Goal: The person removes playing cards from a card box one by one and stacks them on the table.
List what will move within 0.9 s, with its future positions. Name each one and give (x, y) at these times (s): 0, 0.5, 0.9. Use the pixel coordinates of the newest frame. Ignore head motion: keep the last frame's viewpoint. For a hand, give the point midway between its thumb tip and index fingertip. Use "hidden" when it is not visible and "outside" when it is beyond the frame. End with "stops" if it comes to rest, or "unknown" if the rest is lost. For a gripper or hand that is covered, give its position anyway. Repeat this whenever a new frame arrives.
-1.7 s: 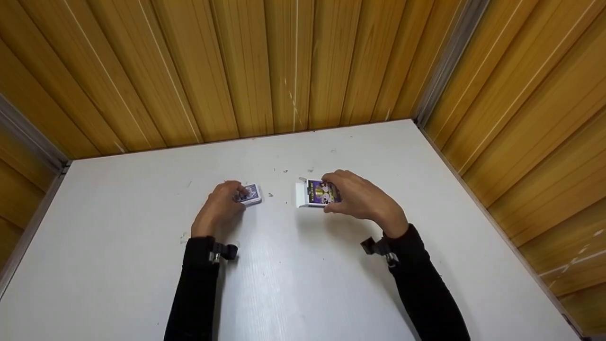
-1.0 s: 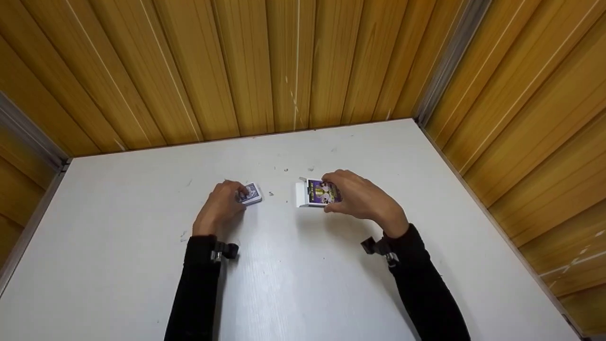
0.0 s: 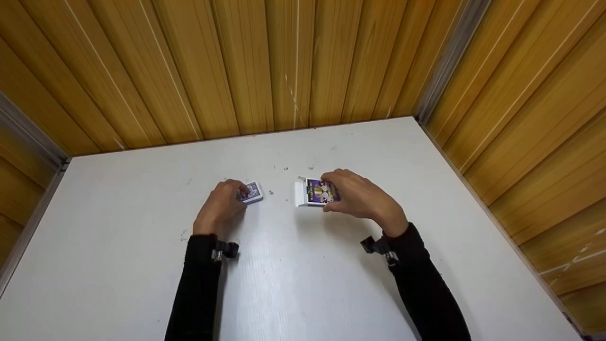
left hand: (250, 203) (249, 199) (265, 181)

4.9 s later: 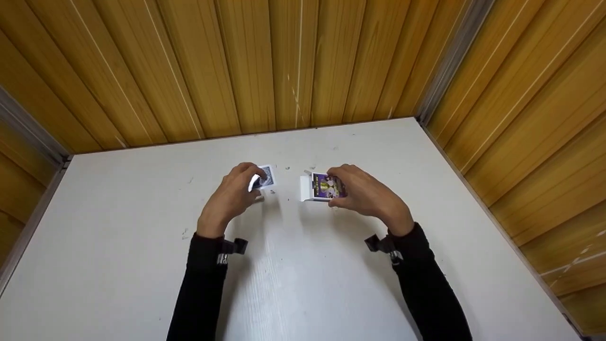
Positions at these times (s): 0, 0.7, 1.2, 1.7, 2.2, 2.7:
blue-backed playing card: (262, 177) (252, 187) stops
left hand: (267, 191) (256, 196) stops

